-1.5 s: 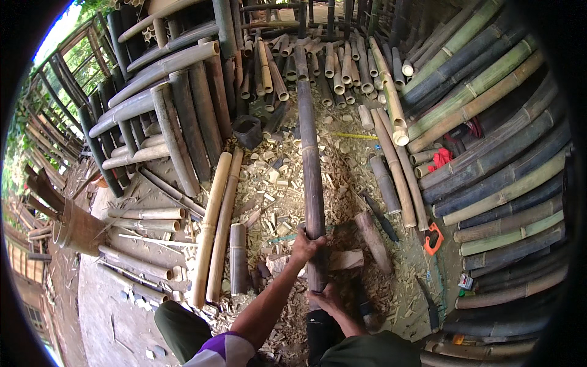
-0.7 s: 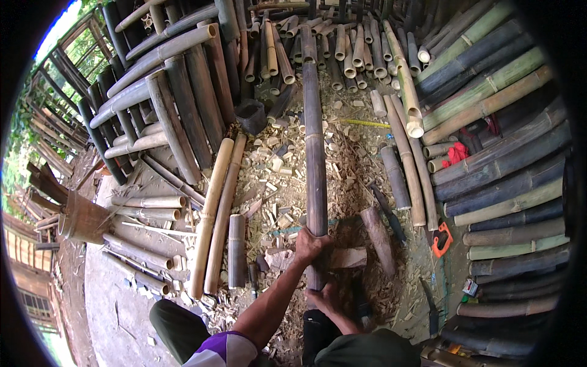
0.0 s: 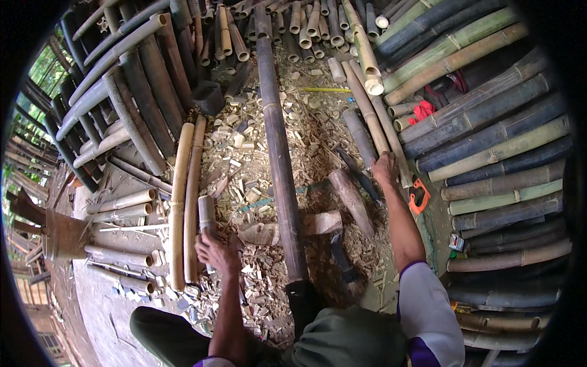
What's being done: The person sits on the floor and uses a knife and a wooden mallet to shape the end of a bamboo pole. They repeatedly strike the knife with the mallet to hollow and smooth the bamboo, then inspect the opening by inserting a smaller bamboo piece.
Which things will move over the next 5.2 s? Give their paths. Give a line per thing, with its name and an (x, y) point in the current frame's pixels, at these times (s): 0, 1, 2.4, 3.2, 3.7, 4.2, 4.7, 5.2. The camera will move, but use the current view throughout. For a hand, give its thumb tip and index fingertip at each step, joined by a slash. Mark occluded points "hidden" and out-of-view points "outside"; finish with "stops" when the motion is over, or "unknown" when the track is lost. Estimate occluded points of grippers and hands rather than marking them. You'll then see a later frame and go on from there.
short gray bamboo piece: (361, 139) (257, 236) (261, 249) (261, 256) (261, 250) (261, 249) (273, 251) (356, 255)
straight black-handled knife: (359, 174) (350, 170) (305, 259) (303, 259) (306, 258) (306, 259) (313, 259) (337, 222)
left hand: (230, 239)/(201, 231) (273, 241)/(266, 226) (251, 239)/(258, 228) (233, 246)/(264, 232) (271, 243)/(246, 230) (274, 244)/(241, 237) (262, 241)/(263, 232) (356, 282)/(341, 243)
right hand: (369, 159)/(379, 155) (359, 182)/(363, 173) (305, 270)/(304, 274) (302, 273)/(298, 272) (304, 273)/(302, 273) (304, 272)/(304, 273) (310, 272)/(309, 274) (328, 270)/(328, 264)

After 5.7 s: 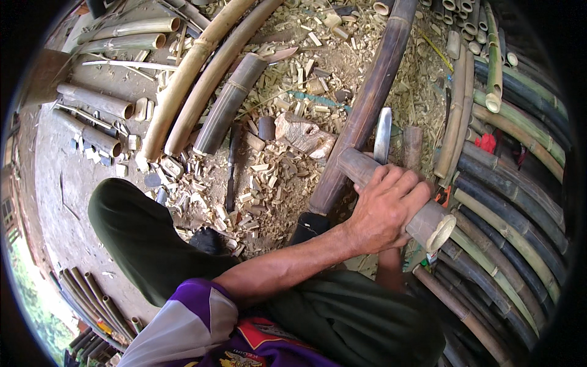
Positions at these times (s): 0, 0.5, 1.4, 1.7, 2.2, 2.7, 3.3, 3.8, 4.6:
short gray bamboo piece: (395, 197) (393, 197) (439, 158) stops
straight black-handled knife: (382, 145) (416, 159) (457, 179) (390, 160) (324, 100) (323, 84) (331, 126) stops
wooden club mallet: (412, 150) (412, 150) (412, 150) (412, 150) (407, 153) (364, 187) (400, 214) (421, 197) (480, 167)
left hand: (403, 233)/(429, 189) (406, 227)/(427, 186) (393, 229)/(392, 196) (362, 192)/(357, 164) (308, 127)/(303, 131) (308, 109)/(294, 112) (318, 124)/(285, 111) (314, 128)/(285, 112) (310, 126)/(284, 111)
right hand: (376, 200)/(379, 185) (396, 215)/(404, 200) (436, 185)/(432, 186) (406, 182)/(396, 163) (393, 172)/(418, 162) (360, 215)/(388, 194) (389, 241)/(383, 226) (408, 233)/(414, 209) (447, 215)/(473, 176)

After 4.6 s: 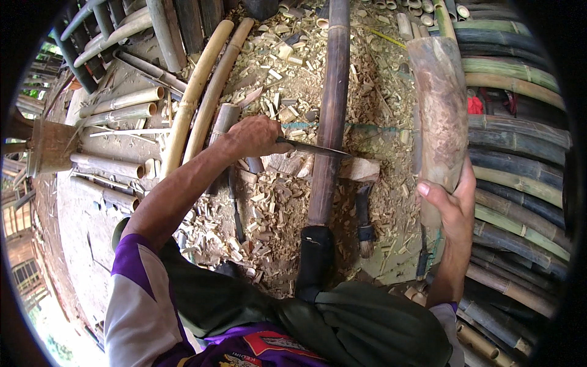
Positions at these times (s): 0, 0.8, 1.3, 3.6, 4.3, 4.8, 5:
straight black-handled knife: (305, 147) (304, 147) (304, 148) (293, 187) (290, 183) stops
wooden club mallet: (442, 124) (350, 140) (350, 129) (387, 189) (333, 203) (340, 194) (331, 254)
left hand: (289, 150)/(265, 144) (297, 154)/(271, 143) (291, 155)/(267, 141) (269, 187)/(265, 182) (261, 182)/(261, 178) (269, 181)/(267, 178) (267, 182)/(267, 178)
right hand: (423, 184)/(441, 137) (377, 174)/(381, 146) (375, 169)/(374, 137) (380, 222)/(384, 211) (374, 191)/(368, 187) (372, 196)/(364, 186) (359, 207)/(357, 205)

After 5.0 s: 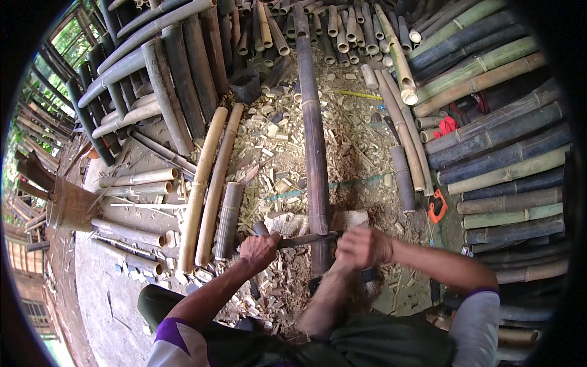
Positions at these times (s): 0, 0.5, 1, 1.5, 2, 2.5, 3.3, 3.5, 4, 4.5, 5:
straight black-handled knife: (293, 241) (289, 198) (294, 216) (292, 217) (296, 216) (294, 247) (292, 242) (293, 243) (292, 241) (291, 238) (295, 235)
wooden club mallet: (331, 294) (373, 179) (367, 191) (337, 156) (328, 179) (356, 189) (335, 250) (327, 301) (322, 269) (327, 244) (329, 256)
left hand: (271, 246)/(271, 242) (283, 213)/(275, 209) (286, 222)/(265, 222) (284, 225)/(263, 221) (291, 225)/(270, 218) (281, 254)/(272, 244) (270, 243)/(268, 241) (267, 247)/(266, 241) (268, 245)/(267, 240) (270, 243)/(269, 239) (274, 237)/(272, 235)
right hand: (350, 251)/(346, 249) (375, 225)/(380, 194) (367, 238)/(373, 205) (343, 202)/(358, 174) (332, 222)/(344, 194) (359, 228)/(361, 215) (363, 235)/(353, 226) (353, 262)/(342, 260) (360, 250)/(349, 241) (361, 236)/(353, 228) (359, 229)/(347, 223)

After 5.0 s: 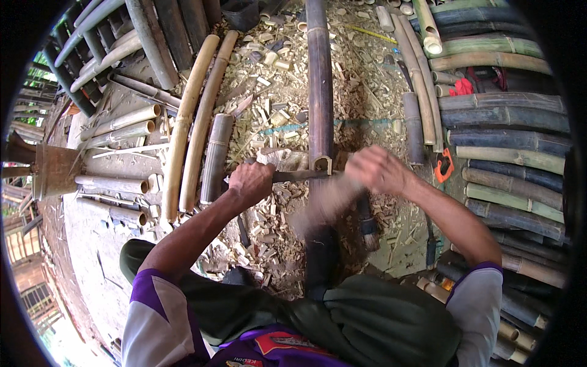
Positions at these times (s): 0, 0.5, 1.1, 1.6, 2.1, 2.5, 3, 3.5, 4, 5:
straight black-handled knife: (291, 175) (290, 135) (286, 155) (287, 157) (294, 172) (297, 162) (295, 199) (277, 173) (293, 177) (373, 110)
wooden club mallet: (328, 202) (385, 118) (335, 154) (330, 121) (359, 140) (370, 175) (385, 165) (325, 183) (328, 220) (393, 130)
left hand: (267, 177)/(264, 174) (274, 146)/(269, 152) (274, 163)/(251, 160) (271, 163)/(251, 157) (286, 180)/(269, 182) (288, 169)/(270, 166) (284, 198)/(275, 187) (260, 181)/(251, 176) (270, 182)/(265, 180) (376, 190)/(369, 161)
right hand: (363, 174)/(352, 166) (385, 168)/(391, 140) (353, 190)/(363, 156) (335, 165)/(344, 133) (363, 186)/(367, 153) (376, 210)/(388, 185) (381, 207)/(387, 181) (361, 184)/(351, 161) (361, 198)/(354, 182) (380, 183)/(390, 177)

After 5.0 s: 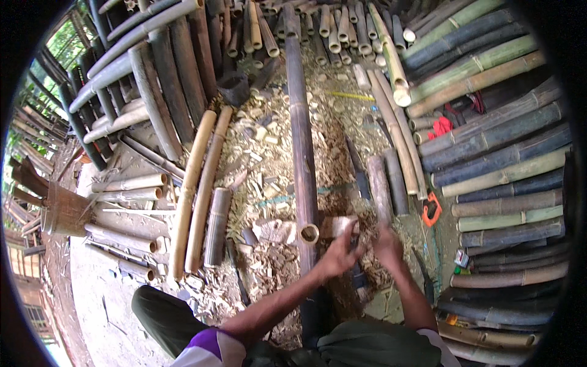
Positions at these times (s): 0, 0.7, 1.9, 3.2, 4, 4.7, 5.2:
curved knife with black-wrapped handle: (360, 277) (341, 255) (320, 241) (308, 257) (299, 273) (291, 268) (296, 275)
left hand: (364, 246)/(356, 220) (367, 295)/(395, 260) (357, 238)/(340, 191) (316, 280)/(302, 232) (290, 305)/(283, 294) (275, 299)/(270, 286) (304, 303)/(291, 296)
right hand: (370, 238)/(380, 231) (345, 275)/(347, 262) (355, 232)/(344, 221) (319, 245)/(309, 254) (305, 252)/(300, 264) (304, 254)/(296, 260) (296, 258)/(296, 265)

